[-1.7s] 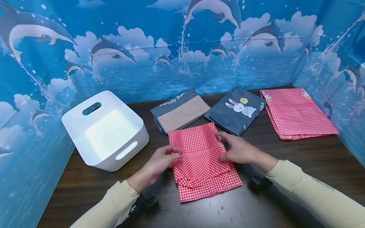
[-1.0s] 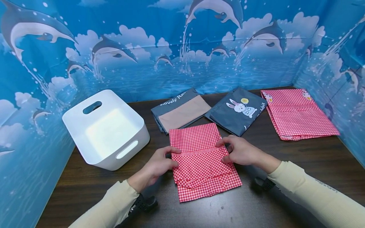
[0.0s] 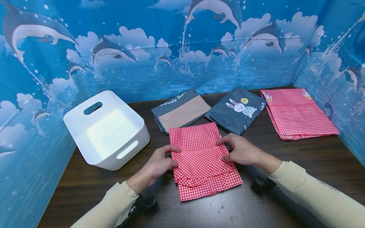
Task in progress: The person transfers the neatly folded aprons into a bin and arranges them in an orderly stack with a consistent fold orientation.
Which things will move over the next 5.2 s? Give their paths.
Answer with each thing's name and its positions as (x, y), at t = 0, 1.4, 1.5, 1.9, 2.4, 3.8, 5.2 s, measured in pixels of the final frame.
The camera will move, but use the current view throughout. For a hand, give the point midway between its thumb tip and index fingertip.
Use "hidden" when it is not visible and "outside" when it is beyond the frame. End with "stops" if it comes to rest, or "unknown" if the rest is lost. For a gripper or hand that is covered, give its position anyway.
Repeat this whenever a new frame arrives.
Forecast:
red gingham folded apron: (202, 160) (198, 149) (197, 146) (196, 135) (194, 129) (150, 126) (112, 122)
left hand: (176, 157) (170, 144) (169, 142) (165, 129) (162, 125) (120, 123) (82, 119)
right hand: (214, 152) (212, 141) (212, 138) (213, 126) (213, 119) (169, 113) (133, 106)

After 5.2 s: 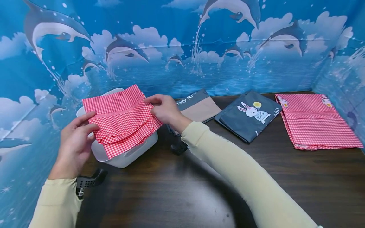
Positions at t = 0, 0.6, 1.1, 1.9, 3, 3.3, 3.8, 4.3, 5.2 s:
red gingham folded apron: (123, 120) (117, 121) (115, 120) (110, 122) stops
left hand: (94, 116) (87, 115) (85, 116) (79, 121) (80, 120) (80, 120) (81, 121) (84, 123) (82, 124)
right hand: (143, 106) (138, 110) (138, 111) (132, 113) stops

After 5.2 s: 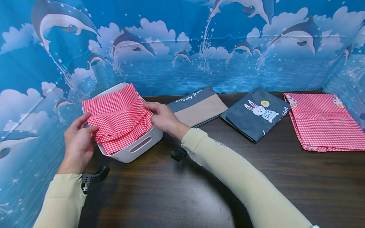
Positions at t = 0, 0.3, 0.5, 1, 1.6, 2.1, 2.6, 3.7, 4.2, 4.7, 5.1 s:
red gingham folded apron: (119, 118) (119, 119) (119, 118) (128, 128) stops
gray and beige folded apron with lettering: (198, 108) (198, 108) (198, 108) (198, 108) (198, 108) (198, 108) (197, 109) (195, 111) (195, 122) (196, 126) (198, 135)
left hand: (89, 119) (87, 119) (88, 119) (87, 116) (104, 110) (143, 114) (156, 122) unknown
right hand: (141, 110) (141, 110) (140, 110) (139, 108) (151, 103) (170, 107) (182, 119) (185, 127) (193, 136) (199, 141) (206, 148)

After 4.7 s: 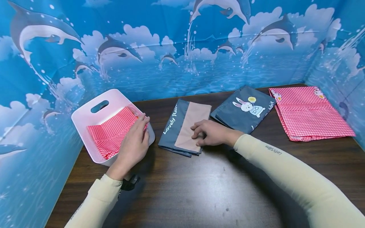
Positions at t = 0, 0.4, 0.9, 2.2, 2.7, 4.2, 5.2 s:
gray and beige folded apron with lettering: (186, 127) (188, 135) (189, 135) (191, 136) stops
left hand: (145, 125) (145, 125) (147, 124) (183, 147) (177, 138) (176, 145) (177, 144)
right hand: (190, 141) (197, 147) (198, 148) (198, 148) (204, 132) (204, 135) (205, 137)

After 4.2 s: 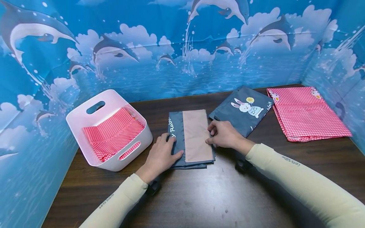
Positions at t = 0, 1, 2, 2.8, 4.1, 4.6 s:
right hand: (203, 136) (203, 138) (203, 138) (198, 138) (199, 132) (198, 129)

